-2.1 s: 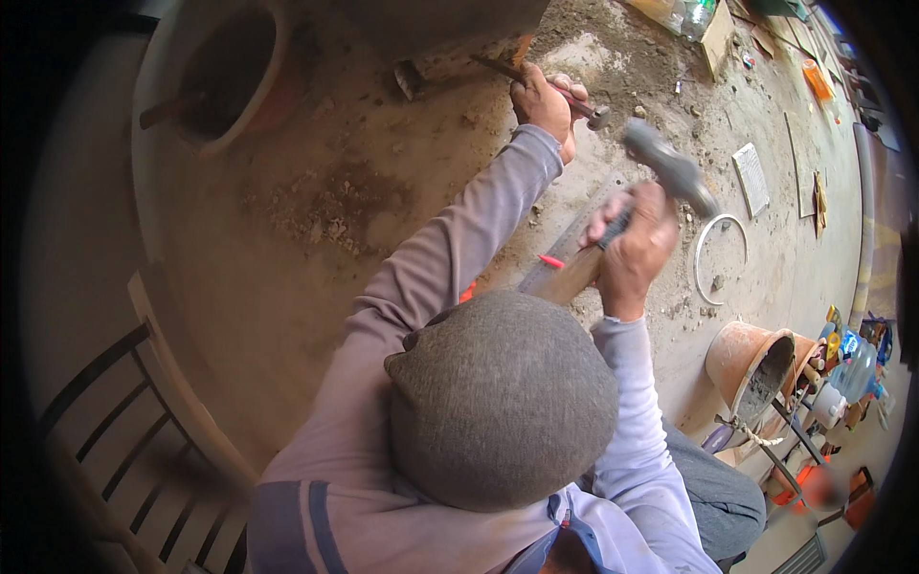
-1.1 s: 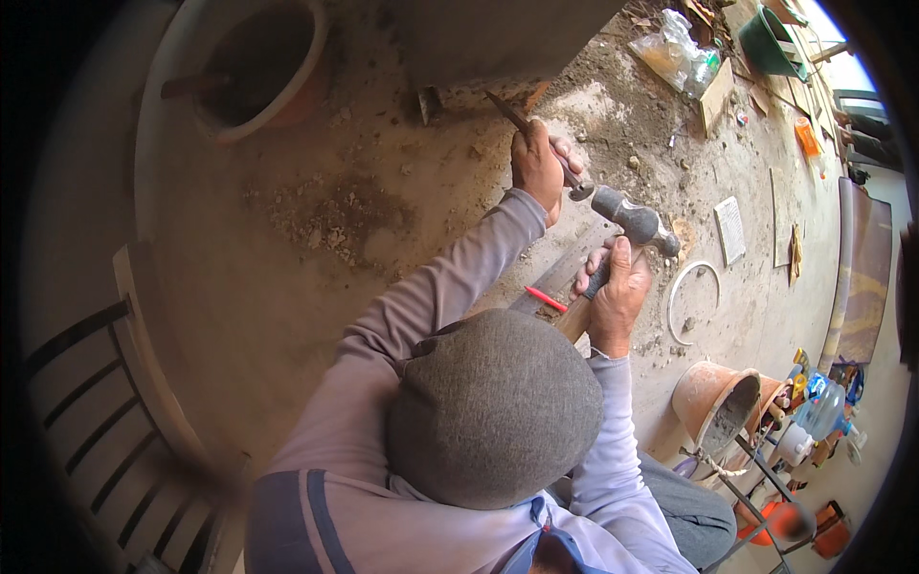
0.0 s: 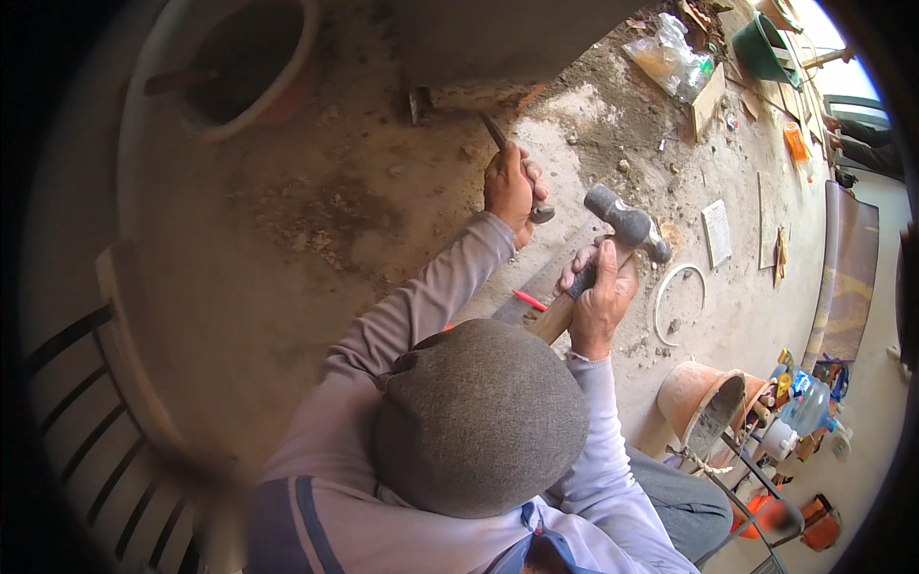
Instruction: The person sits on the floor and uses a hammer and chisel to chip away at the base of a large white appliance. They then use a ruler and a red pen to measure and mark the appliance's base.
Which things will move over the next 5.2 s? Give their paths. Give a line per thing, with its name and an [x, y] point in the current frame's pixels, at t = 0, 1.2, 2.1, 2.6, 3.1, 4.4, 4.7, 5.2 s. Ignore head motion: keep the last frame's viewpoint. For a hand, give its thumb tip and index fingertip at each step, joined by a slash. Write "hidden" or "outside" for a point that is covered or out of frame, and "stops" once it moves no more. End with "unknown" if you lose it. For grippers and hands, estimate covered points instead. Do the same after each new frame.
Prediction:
ball-peen hammer with wooden handle: [600, 261] [584, 290] [588, 274] [646, 254] [609, 278] [614, 281] stops
rusty steel chisel: [514, 165] [493, 149] [503, 170] [540, 153] [558, 142] [536, 148] [553, 153] [563, 148]
left hand: [512, 141]/[526, 154] [487, 126]/[505, 135] [496, 127]/[507, 138] [544, 129]/[553, 141] [557, 120]/[560, 131] [539, 123]/[543, 135] [562, 130]/[564, 141] [572, 125]/[575, 136]
right hand: [617, 244]/[602, 243] [569, 296]/[583, 268] [563, 280]/[569, 251] [637, 244]/[631, 225] [619, 255]/[602, 260] [614, 247]/[603, 257] [614, 257]/[598, 264] [629, 257]/[610, 267]

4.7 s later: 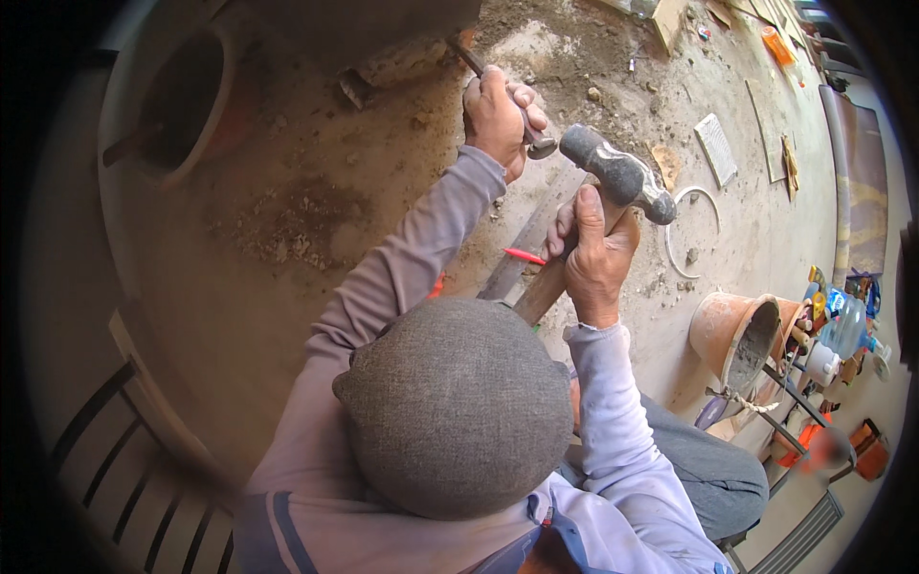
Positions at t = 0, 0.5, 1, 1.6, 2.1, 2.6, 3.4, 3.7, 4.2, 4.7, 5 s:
ball-peen hammer with wooden handle: [589, 222] [611, 213] [659, 205] [673, 219] [664, 205] [669, 200] [657, 188] [625, 183] [648, 170] [654, 155] [606, 75]
rusty steel chisel: [500, 95] [508, 87] [501, 89] [509, 80] [514, 70] [517, 66] [503, 86] [508, 83] [515, 76] [503, 74] [491, 105]
left hand: [502, 68]/[508, 80] [511, 61]/[519, 72] [510, 63]/[516, 72] [515, 57]/[521, 64] [500, 41]/[520, 56] [507, 40]/[526, 54] [509, 66]/[516, 73] [514, 60]/[521, 68] [516, 57]/[526, 64] [501, 57]/[518, 62] [489, 81]/[499, 90]
right hand: [588, 187]/[574, 200] [604, 183]/[587, 199] [604, 180]/[589, 197] [623, 185]/[604, 193] [629, 174]/[610, 182] [623, 160]/[607, 174] [605, 187]/[592, 199] [589, 172]/[579, 185] [613, 164]/[603, 177] [616, 155]/[609, 168] [592, 171]/[585, 184]

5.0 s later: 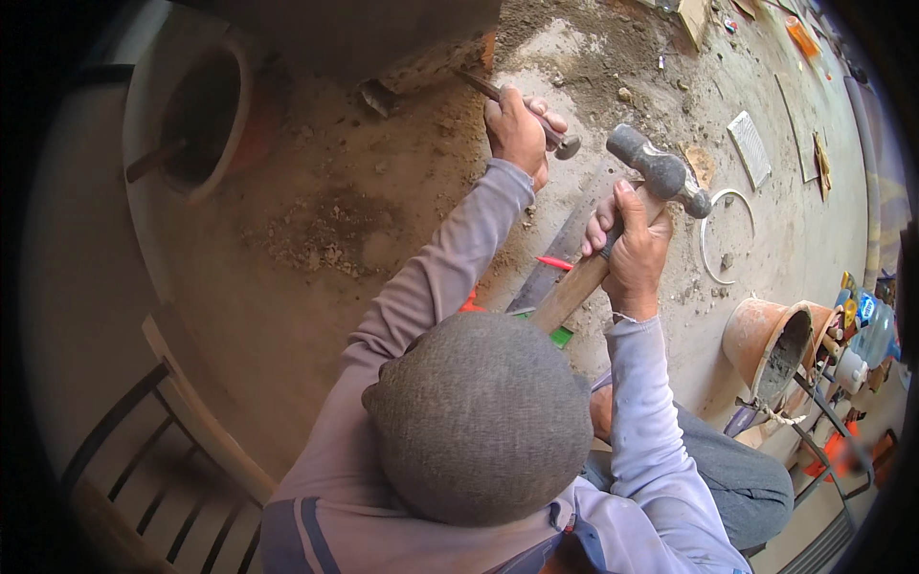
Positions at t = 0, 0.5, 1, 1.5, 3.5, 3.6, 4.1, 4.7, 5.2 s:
ball-peen hammer with wooden handle: [620, 227] [596, 224] [703, 200] [687, 220] [657, 186] stops
rusty steel chisel: [517, 110] [511, 86] [474, 158] [479, 215] [479, 183] stops
steel square ruler with green handle: [560, 251] [560, 251] [560, 251] [560, 251] [567, 248] [582, 249] [442, 131] [422, 86] [431, 82]
red pen: [559, 264] [559, 264] [559, 264] [559, 264] [582, 268] [641, 204] [629, 104] [577, 57] [591, 67]
left hand: [514, 86]/[524, 96] [498, 68]/[515, 73] [477, 137]/[481, 157] [486, 218]/[472, 198] [546, 299]/[528, 274] [551, 296]/[538, 274] [389, 166]/[390, 134] [373, 125]/[370, 112] [370, 124]/[370, 111]
right hand: [623, 183]/[615, 196] [604, 161]/[599, 182] [613, 170]/[615, 162] [659, 210]/[678, 206] [600, 257]/[603, 253] [640, 205]/[638, 202] [602, 95]/[593, 86] [547, 65]/[553, 57] [563, 74]/[567, 67]

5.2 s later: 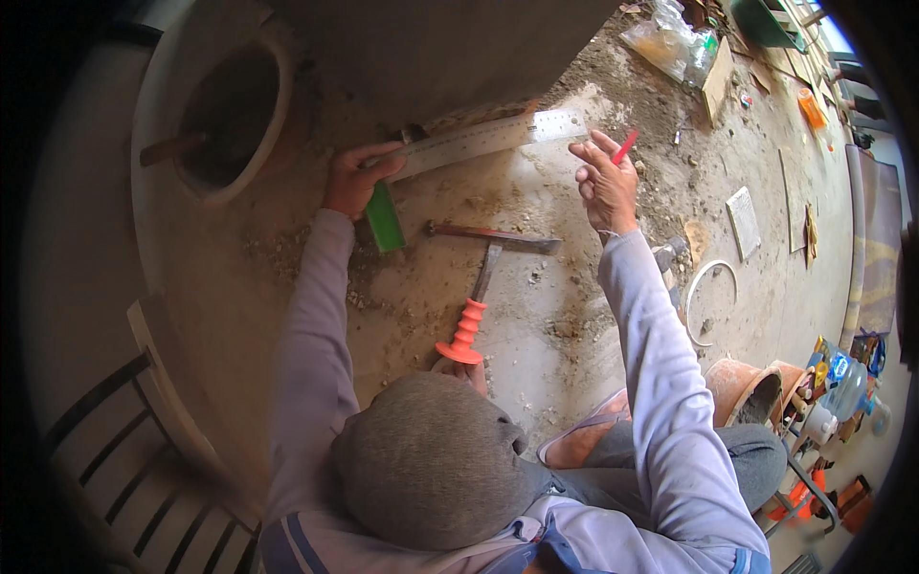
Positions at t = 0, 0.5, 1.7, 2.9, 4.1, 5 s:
steel square ruler with green handle: [477, 141] [467, 141] [478, 149] [497, 132] [490, 133] [448, 249]
red pen: [623, 151] [618, 209] [613, 216] [635, 156] [608, 222] [588, 213]
left hand: [400, 160]/[400, 146] [403, 161]/[404, 146] [405, 174]/[410, 156] [397, 144]/[389, 134] [382, 133]/[367, 135] [336, 245]/[338, 234]
right hand: [590, 143]/[592, 134] [593, 202]/[589, 193] [593, 203]/[603, 179] [617, 138]/[609, 140] [587, 215]/[582, 214] [550, 219]/[548, 209]

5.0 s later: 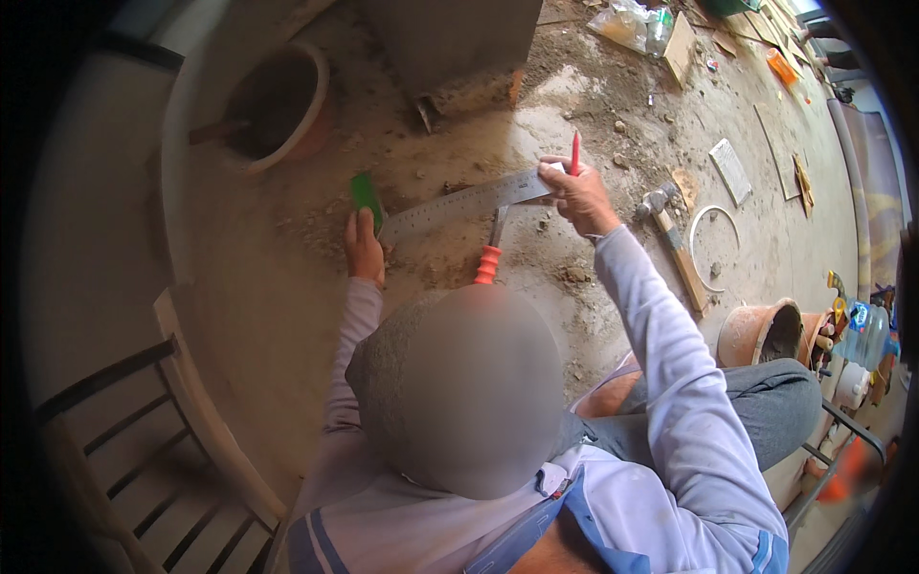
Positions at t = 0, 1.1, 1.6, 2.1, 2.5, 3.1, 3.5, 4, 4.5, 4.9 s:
steel square ruler with green handle: [462, 204] [433, 135] [433, 135] [433, 138] [435, 135] [437, 131] stops
red pen: [576, 156] [544, 114] stops
left hand: [364, 208]/[364, 209] [410, 161]/[411, 125] [410, 160]/[411, 127] stops
right hand: [544, 164]/[544, 162] [510, 116]/[511, 112] [510, 113]/[514, 106] [516, 117]/[518, 118] [515, 116]/[512, 121] [516, 116]/[513, 121] stops

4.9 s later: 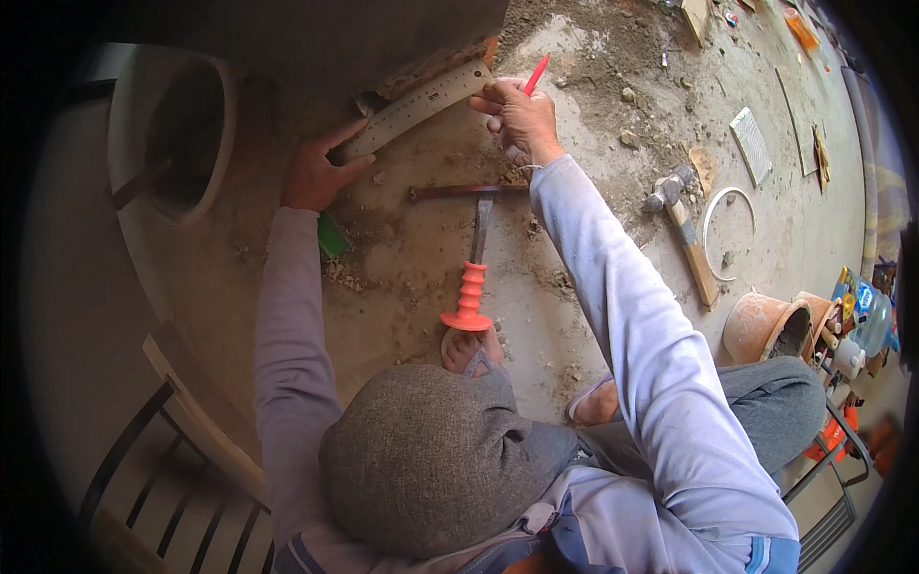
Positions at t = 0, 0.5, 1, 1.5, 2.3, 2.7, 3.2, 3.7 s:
red pen: [533, 80] [530, 78] [537, 78] [544, 78] [794, 218] [818, 228] [815, 225] [810, 219]
right hand: [494, 84]/[494, 86] [493, 84]/[493, 85] [498, 84]/[495, 85] [506, 81]/[505, 82] [776, 229]/[776, 226] [804, 237]/[800, 237] [801, 236]/[796, 237] [797, 233]/[792, 233]

